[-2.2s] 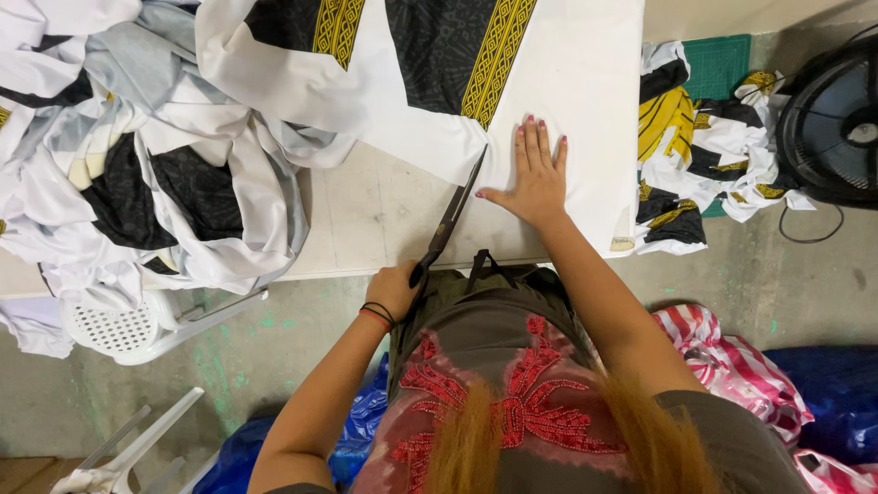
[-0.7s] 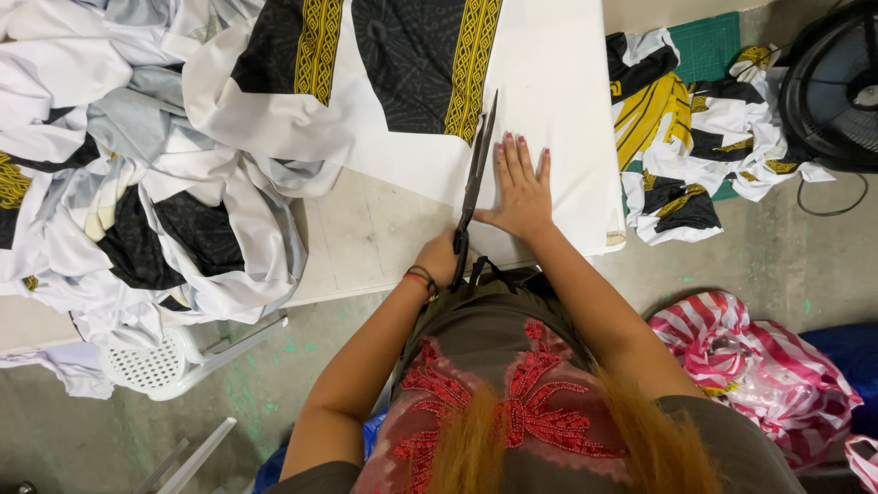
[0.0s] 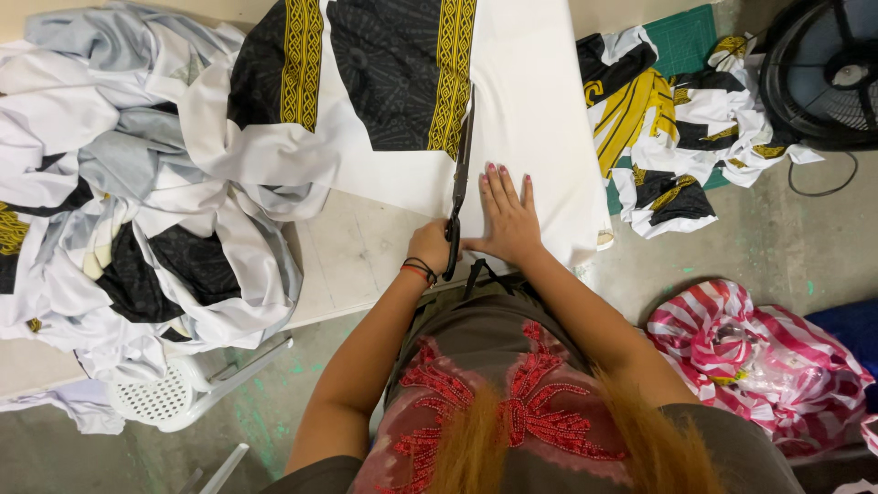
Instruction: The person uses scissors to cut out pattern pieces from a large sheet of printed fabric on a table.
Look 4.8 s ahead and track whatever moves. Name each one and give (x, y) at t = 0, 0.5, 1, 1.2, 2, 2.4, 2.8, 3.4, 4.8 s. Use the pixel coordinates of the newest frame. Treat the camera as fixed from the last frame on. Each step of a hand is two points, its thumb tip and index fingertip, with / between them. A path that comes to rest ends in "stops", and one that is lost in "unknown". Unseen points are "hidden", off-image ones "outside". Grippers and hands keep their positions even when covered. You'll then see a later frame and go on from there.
large black scissors: (460, 185) (470, 175) (480, 161) (484, 140) (507, 97) (514, 85) (524, 68) (509, 83) (284, 193)
white fabric sheet with black and gold panels: (343, 96) (343, 96) (343, 96) (343, 96) (343, 96) (343, 96) (343, 96) (343, 96) (326, 82)
plain white fabric offcut: (532, 123) (532, 123) (532, 123) (532, 123) (532, 123) (532, 123) (532, 123) (548, 154) hidden
left hand: (463, 245)/(451, 238) (460, 231)/(454, 223) (474, 217)/(468, 208) (482, 195)/(472, 190) (486, 162)/(480, 158) (487, 145)/(483, 140) (494, 125)/(489, 130) (481, 131)/(470, 123) (322, 312)/(322, 308)
right hand: (458, 249)/(488, 175) (475, 227)/(494, 173) (484, 236)/(518, 173) (484, 242)/(519, 181) (490, 252)/(527, 194) (502, 256)/(529, 200) (504, 258)/(525, 204) (557, 229)/(557, 216) (381, 165)/(386, 158)

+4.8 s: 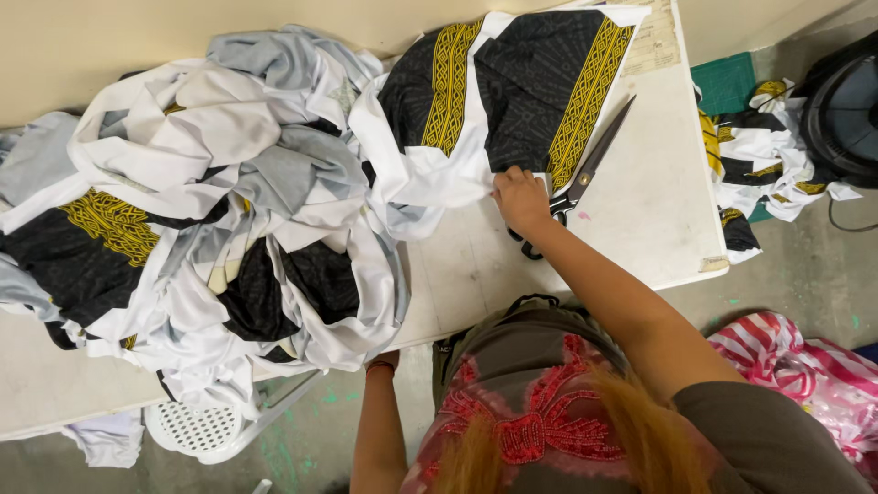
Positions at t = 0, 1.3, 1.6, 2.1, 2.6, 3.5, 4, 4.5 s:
large black scissors: (579, 182) (579, 182) (579, 182) hidden hidden hidden (491, 245) (505, 315)
white fabric sheet with black and gold panels: (477, 110) (543, 50) (538, 110) (489, 122) (474, 147) (500, 121) (516, 125) (537, 130)
left hand: (403, 334)/(400, 330) (205, 68)/(203, 48) (279, 182)/(300, 149) (284, 182)/(294, 169) (273, 193)/(275, 191) (501, 214)/(501, 193) (459, 285)/(464, 253) (502, 362)/(492, 348)

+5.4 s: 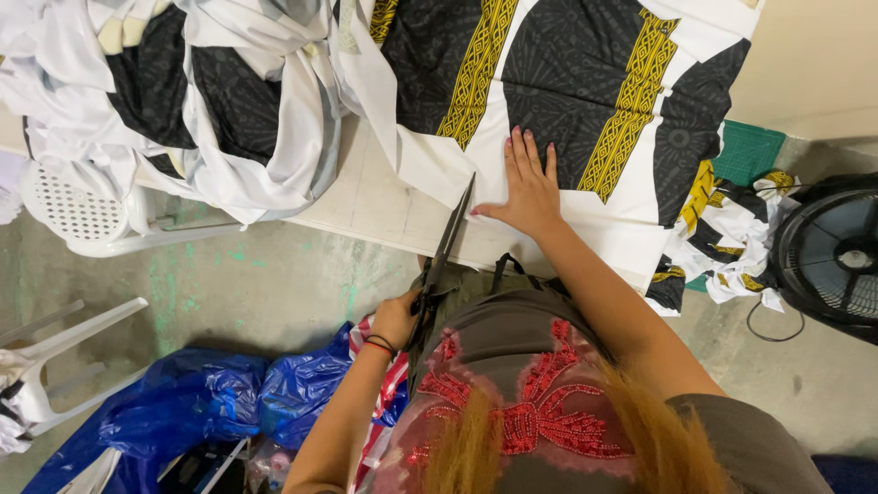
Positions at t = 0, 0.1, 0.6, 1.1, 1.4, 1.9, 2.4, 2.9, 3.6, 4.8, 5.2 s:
large black scissors: (439, 261) (443, 257) (453, 237) (462, 218) (461, 214) (465, 204) (467, 199) (472, 182) (487, 156) (499, 145) (489, 159)
left hand: (426, 309)/(420, 288) (433, 303)/(427, 280) (443, 291)/(435, 270) (453, 274)/(444, 260) (454, 271)/(446, 255) (458, 258)/(449, 249) (460, 250)/(455, 246) (459, 237)/(456, 232) (473, 217)/(464, 209) (484, 206)/(473, 201) (478, 213)/(473, 214)
right hand: (475, 213)/(512, 140) (476, 214)/(512, 140) (472, 227)/(508, 152) (469, 233)/(502, 159) (523, 169)/(573, 109) (532, 177)/(591, 117) (532, 183)/(594, 126) (534, 189)/(597, 131) (539, 202)/(598, 142) (505, 170)/(537, 117) (494, 196)/(533, 131)

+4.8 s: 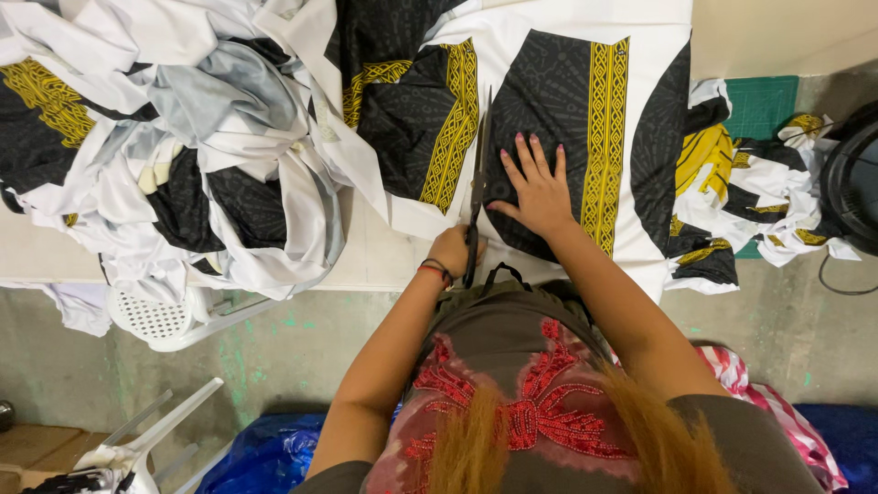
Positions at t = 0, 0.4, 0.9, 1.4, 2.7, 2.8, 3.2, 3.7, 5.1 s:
large black scissors: (477, 189) (472, 203) (479, 192) (490, 164) (479, 130) (483, 131) (559, 189) stops
white fabric sheet with black and gold panels: (494, 130) (491, 142) (487, 147) (412, 94) (412, 94) (412, 94) (412, 94) (412, 94) (436, 106)
black and gold fabric cutout with white edges: hidden hidden hidden (577, 185) (623, 196) (620, 187) (599, 229) (701, 255) hidden
left hand: (481, 245)/(471, 242) (476, 254)/(473, 255) (479, 243)/(476, 243) (484, 219)/(482, 218) (461, 178)/(437, 169) (473, 185)/(445, 155) (581, 226)/(589, 202) (580, 260)/(605, 208) (471, 239)/(481, 225)
right hand: (492, 208)/(507, 155) (487, 234)/(506, 169) (490, 254)/(508, 190) (493, 265)/(511, 205) (666, 221)/(672, 197) (656, 227)/(662, 202) (616, 252)/(620, 226) (719, 262)/(719, 244) (445, 205)/(450, 166)

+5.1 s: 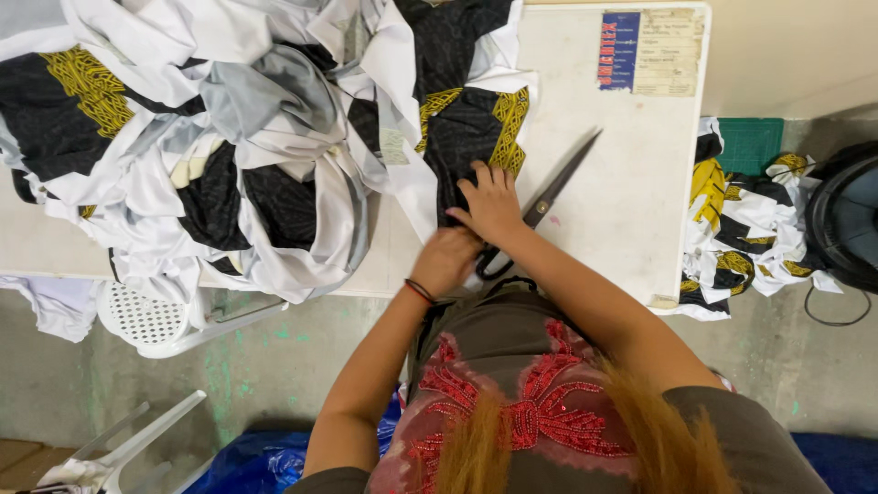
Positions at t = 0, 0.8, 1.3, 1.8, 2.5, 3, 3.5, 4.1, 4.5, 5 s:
large black scissors: (538, 210) (538, 210) (538, 210) (538, 210) (538, 210) (538, 210) (538, 210) (538, 210) (512, 208) (511, 230)
white fabric sheet with black and gold panels: (453, 123) (504, 102) (640, 94) (586, 19) (500, 124) (469, 113) (540, 37) (492, 90) (514, 110) (522, 118)
left hand: (472, 256)/(483, 242) (454, 95)/(456, 89) (493, 138)/(472, 122) outside (271, 149)/(279, 131) (214, 101)/(213, 80) outside (422, 184)/(418, 178) (479, 231)/(491, 207) (481, 260)/(491, 230)
right hand: (449, 220)/(457, 181) (568, 165)/(576, 118) unknown

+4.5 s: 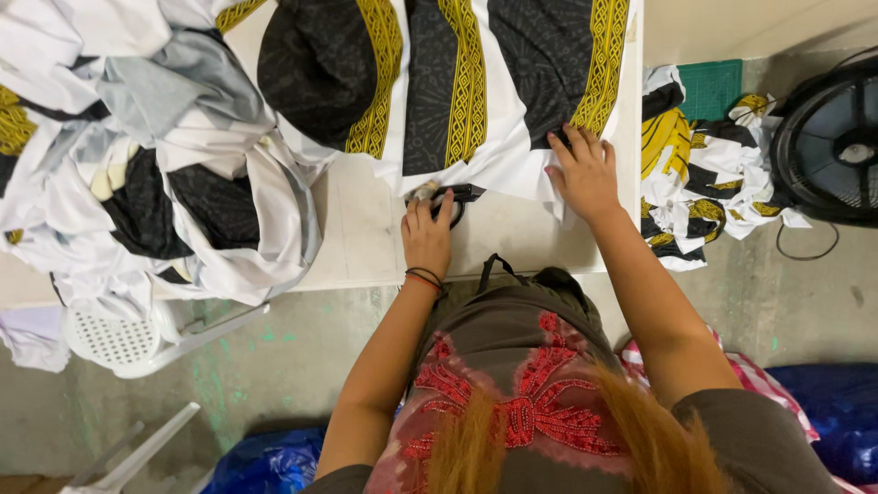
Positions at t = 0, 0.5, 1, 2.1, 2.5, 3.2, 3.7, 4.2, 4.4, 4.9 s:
large black scissors: (453, 196) (462, 219) (430, 274) (447, 239) (467, 226) (511, 188) (501, 193) (508, 195) (518, 191) (533, 179)
white fabric sheet with black and gold panels: (453, 89) (462, 96) (459, 89) (466, 101) (466, 101) (466, 101) (469, 100) (485, 106) stops
left hand: (440, 220)/(447, 193) (447, 249)/(452, 216) (427, 329)/(421, 310) (429, 303)/(423, 295) (443, 290)/(432, 282) (454, 269)/(445, 258) (444, 272)/(437, 262) (440, 284)/(432, 267) (446, 277)/(438, 266) (440, 256)/(436, 250)
right hand: (549, 171)/(553, 137) (504, 176)/(500, 140) (436, 151)/(422, 133) (466, 214)/(487, 147) (467, 220)/(491, 149) (468, 228)/(490, 157) (573, 122)/(610, 77) (492, 189)/(528, 133) (486, 197)/(525, 135) (488, 203)/(529, 141)

